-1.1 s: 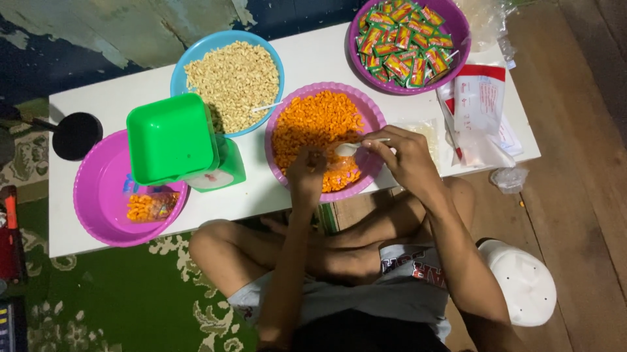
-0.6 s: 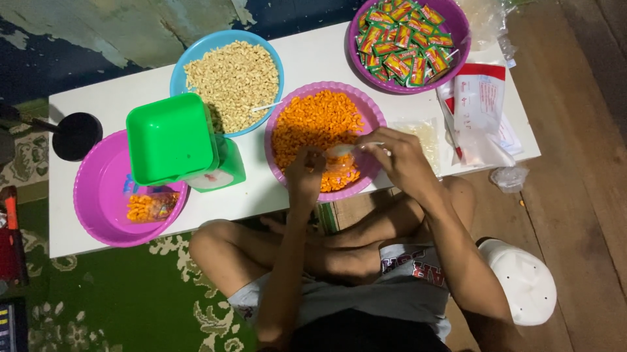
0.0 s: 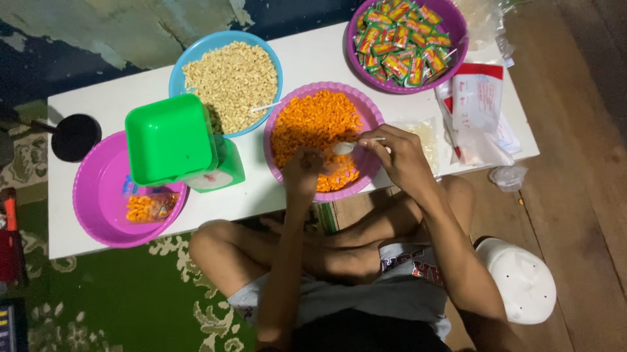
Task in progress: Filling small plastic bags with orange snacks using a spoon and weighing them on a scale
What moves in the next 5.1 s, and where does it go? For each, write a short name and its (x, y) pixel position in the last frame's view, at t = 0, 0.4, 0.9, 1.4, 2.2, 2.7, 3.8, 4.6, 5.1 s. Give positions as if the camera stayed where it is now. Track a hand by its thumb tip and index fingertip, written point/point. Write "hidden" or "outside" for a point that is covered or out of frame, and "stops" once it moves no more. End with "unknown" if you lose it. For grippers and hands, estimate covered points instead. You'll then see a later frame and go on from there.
white plastic spoon: (357, 145) (351, 152) (351, 154) (348, 152) (354, 153) (385, 122) (377, 128) (358, 134) (354, 142)
right hand: (361, 141)/(357, 146) (360, 147)/(353, 152) (359, 149)/(352, 153) (356, 145)/(356, 158) (363, 150)/(355, 155) (393, 112)/(392, 130) (401, 113)/(392, 122) (361, 132)/(367, 147) (364, 135)/(369, 151)

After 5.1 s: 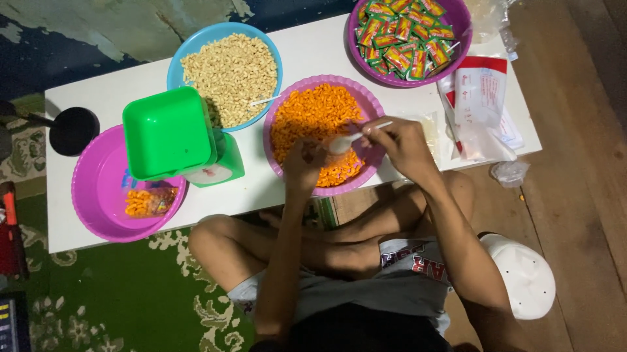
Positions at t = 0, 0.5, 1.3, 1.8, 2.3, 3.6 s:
white plastic spoon: (356, 137) (356, 141) (355, 138) (355, 138) (391, 108) (372, 120)
right hand: (366, 130)/(371, 146) (362, 134)/(364, 148) (361, 131)/(367, 147) (360, 130)/(366, 146) (414, 93)/(405, 114) (391, 109)/(382, 116)

